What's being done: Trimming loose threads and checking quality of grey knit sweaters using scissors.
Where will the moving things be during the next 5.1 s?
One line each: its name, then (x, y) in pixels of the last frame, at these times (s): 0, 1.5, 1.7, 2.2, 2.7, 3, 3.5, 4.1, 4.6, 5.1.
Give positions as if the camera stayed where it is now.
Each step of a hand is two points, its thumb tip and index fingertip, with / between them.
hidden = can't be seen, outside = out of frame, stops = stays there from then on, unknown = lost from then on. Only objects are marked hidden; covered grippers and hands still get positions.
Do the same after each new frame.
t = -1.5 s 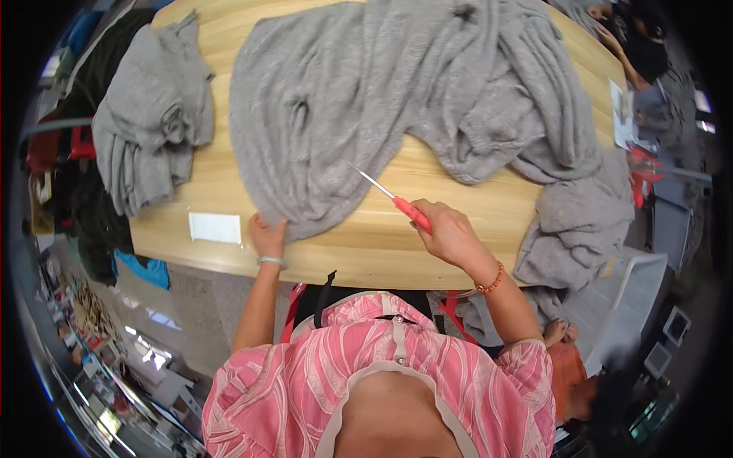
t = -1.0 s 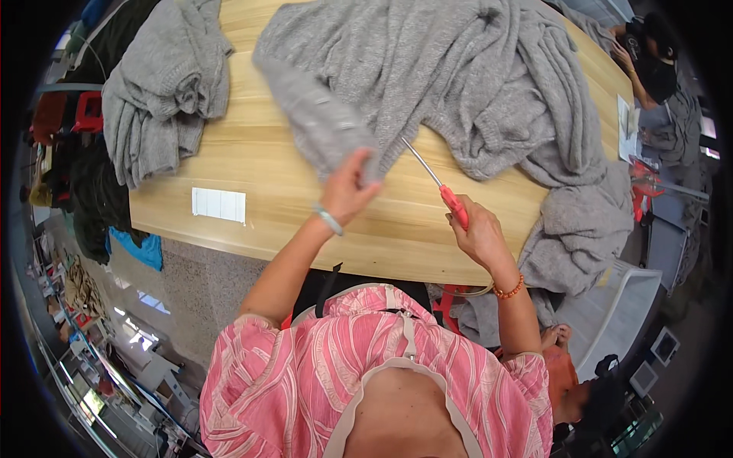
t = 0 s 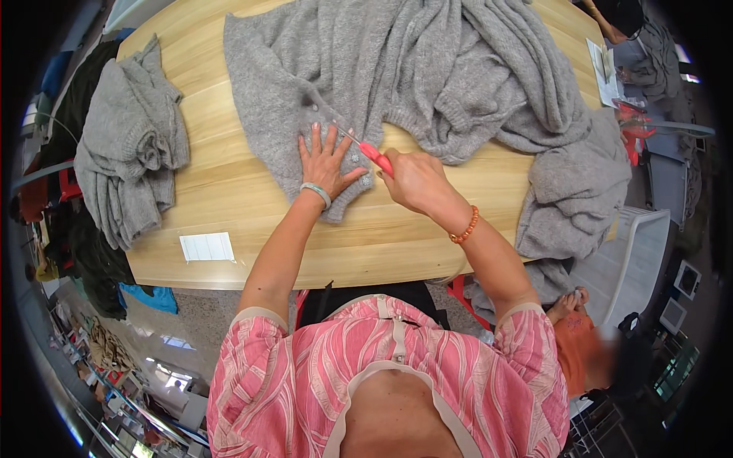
red-handled pointed tool: (364, 147) (408, 189) (393, 169) (397, 194) (442, 183) (476, 180) (500, 202) (424, 214) (314, 199) (281, 193)
grey knit sweater: (315, 86) (314, 78) (312, 78) (317, 70) (329, 65) (357, 40) (398, 13) (153, 96) (56, 297) (51, 177)
left hand: (363, 171)/(351, 132) (357, 149)/(345, 113) (353, 138)/(344, 100) (361, 142)/(350, 99) (343, 187)/(342, 154) (360, 115)/(367, 105) (412, 110)/(419, 99) (71, 179)/(61, 156) unknown
right hand: (385, 174)/(395, 167) (425, 214)/(430, 204) (409, 197)/(418, 188) (418, 218)/(427, 213) (456, 209)/(461, 201) (485, 207)/(490, 202) (503, 227)/(509, 220) (428, 247)/(434, 233) (326, 231)/(335, 219) (289, 222)/(297, 212)

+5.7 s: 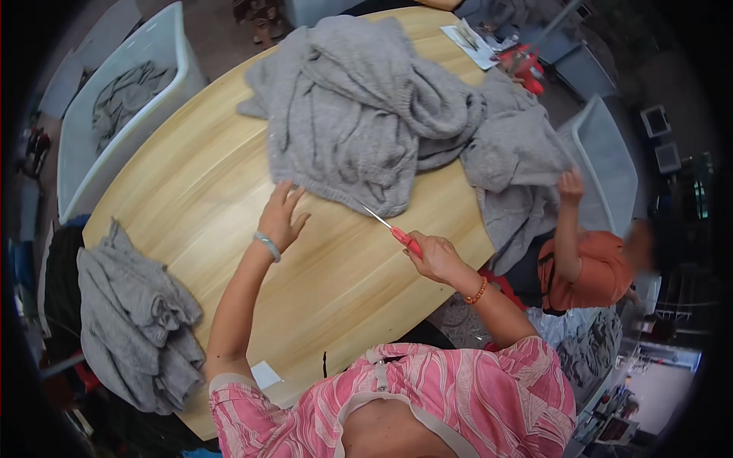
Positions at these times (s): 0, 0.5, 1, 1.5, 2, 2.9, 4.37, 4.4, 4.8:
red-handled pointed tool: (394, 230) (497, 211) (492, 201) (435, 245) (442, 245) (415, 219) (396, 338) (391, 339) (359, 359)
grey knit sweater: (361, 63) (386, 63) (348, 89) (303, 198) (288, 205) (300, 196) (291, 245) (288, 247) (278, 259)
left hand: (304, 214)/(301, 185) (426, 105)/(433, 99) (317, 233)/(325, 226) (299, 347)/(290, 339) (351, 196)/(345, 187) (374, 209)/(369, 188) (300, 347)/(288, 337) (287, 356)/(274, 349) (270, 371)/(255, 365)
right hand: (408, 251)/(412, 241) (504, 228)/(505, 221) (500, 221)/(500, 214) (447, 264)/(449, 255) (455, 263)/(456, 254) (435, 237)/(441, 233) (412, 351)/(412, 342) (409, 352)/(409, 342) (383, 369)/(382, 361)

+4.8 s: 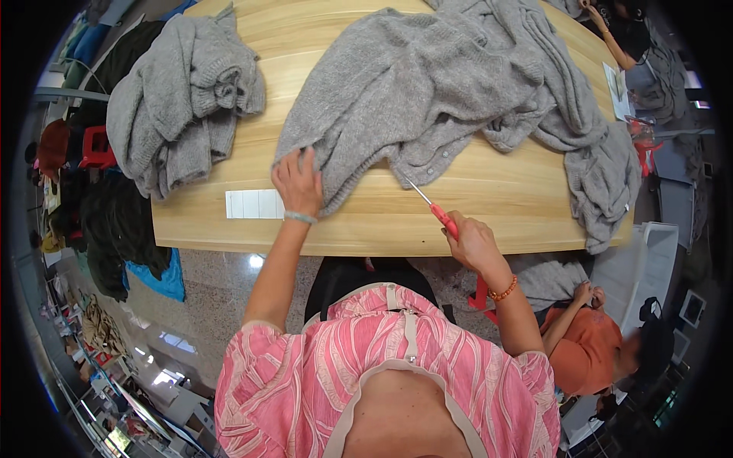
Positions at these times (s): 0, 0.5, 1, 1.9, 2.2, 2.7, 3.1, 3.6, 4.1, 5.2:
red-handled pointed tool: (433, 206) (360, 175) (324, 195) (303, 213) (291, 210) (310, 162) (443, 160) (418, 151) hidden (502, 89)
grey knit sweater: (389, 97) (380, 99) (360, 99) (345, 107) (352, 103) (353, 96) (379, 82) (420, 70) (612, 140) (578, 190)
grey knit sweater: (561, 78) (561, 78) (561, 78) (561, 78) (561, 78) (561, 78) (561, 78) (561, 78) (561, 78) (473, 45)
grey knit sweater: (526, 106) (526, 106) (526, 106) (526, 106) (526, 106) (526, 106) (526, 106) (526, 106) (526, 106) (421, 30)
left hand: (319, 173)/(312, 154) (306, 132)/(314, 130) (291, 131)/(305, 130) (265, 177)/(269, 172) (268, 178)/(272, 172) (293, 115)/(290, 109) (323, 117)/(304, 83) (377, 133)/(398, 92) (508, 138)/(535, 121) (408, 58)/(417, 57)
right hand: (449, 230)/(452, 223) (377, 205)/(385, 200) (333, 221)/(346, 215) (319, 233)/(324, 226) (306, 231)/(313, 222) (327, 187)/(334, 185) (438, 182)/(443, 182) (420, 158)/(424, 139) (657, 190)/(664, 186) (510, 106)/(509, 98)

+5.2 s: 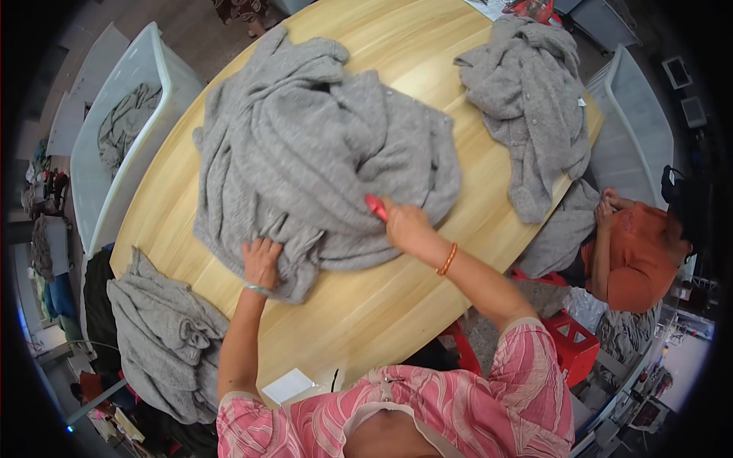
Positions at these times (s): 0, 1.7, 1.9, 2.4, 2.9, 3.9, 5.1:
red-handled pointed tool: (371, 202) (422, 360) (426, 346) (436, 345) (441, 337) (425, 368) (417, 366)
grey knit sweater: (315, 155) (248, 276) stops
grey knit sweater: (258, 218) (345, 300) (349, 297) (351, 292) (353, 286) hidden (346, 361)
left hand: (275, 258)/(280, 248) (392, 323)/(396, 304) (396, 321)/(399, 300) unknown
right hand: (392, 215)/(385, 201) (435, 378)/(436, 367) (436, 367)/(439, 357) (443, 365)/(445, 356) (448, 355)/(452, 346) (434, 385)/(442, 377) (429, 381)/(434, 371)

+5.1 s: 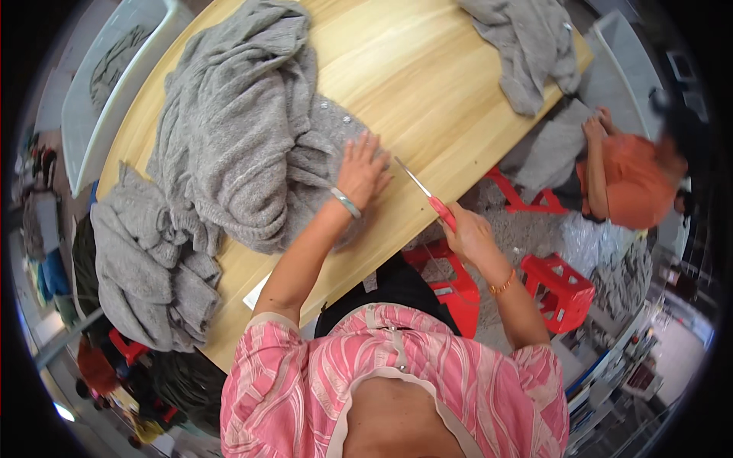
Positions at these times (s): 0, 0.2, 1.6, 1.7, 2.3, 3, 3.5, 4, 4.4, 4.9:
red-handled pointed tool: (432, 199) (452, 196) (413, 167) (426, 169) (444, 178) (431, 156) (384, 186) (385, 169) (362, 134) (364, 106)
grey knit sweater: (240, 132) (240, 132) (226, 144) (250, 149) (249, 113) (227, 109) (241, 121) (245, 113) (239, 109) (240, 101)
left hand: (383, 170)/(385, 148) (332, 165)/(322, 133) (173, 321)/(166, 318) (187, 305)/(177, 300) (272, 138)/(279, 122) (294, 124)/(295, 96) (326, 143)/(324, 139) (326, 148)/(313, 123) (347, 125)/(345, 103) (347, 116)/(345, 99)
right hand: (447, 221)/(451, 209) (461, 217)/(464, 204) (434, 187)/(438, 180) (436, 188)/(440, 181) (458, 198)/(461, 188) (446, 174)/(447, 164) (409, 204)/(412, 197) (406, 184)/(408, 176) (382, 151)/(388, 148) (384, 129)/(389, 121)

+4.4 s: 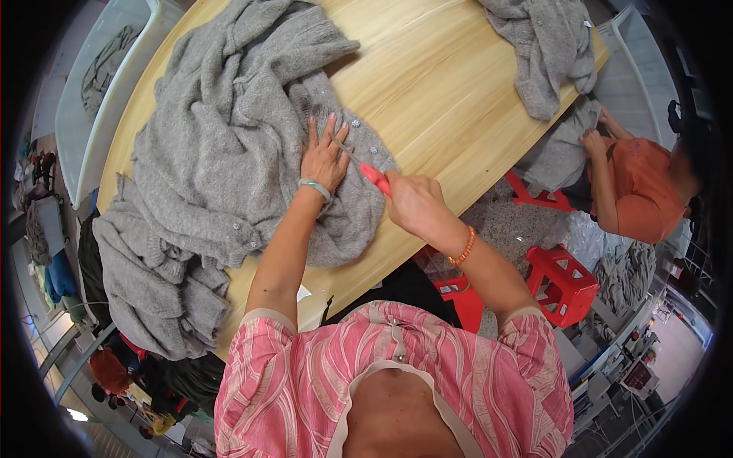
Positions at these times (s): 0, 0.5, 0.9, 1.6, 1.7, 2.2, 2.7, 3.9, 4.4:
red-handled pointed tool: (365, 169) (367, 137) (364, 119) (355, 104) (373, 129) (363, 132) (383, 196) hidden hidden
grey knit sweater: (229, 143) (229, 136) (228, 123) (225, 129) (224, 130) (223, 137) (217, 155) (204, 298) (452, 38)
left hand: (348, 149)/(344, 125) (347, 142)/(344, 122) (340, 111)/(338, 91) (339, 112)/(340, 93) (341, 111)/(341, 91) (343, 122)/(345, 103) (335, 131)/(332, 111) (277, 411)/(285, 398) (358, 282)/(353, 259)
right hand: (388, 189)/(394, 184) (389, 163)/(394, 153) (385, 140)/(394, 137) (376, 127)/(389, 124) (393, 151)/(404, 147) (385, 158)/(391, 152) (401, 222)/(413, 212) (296, 268)/(290, 256) unknown

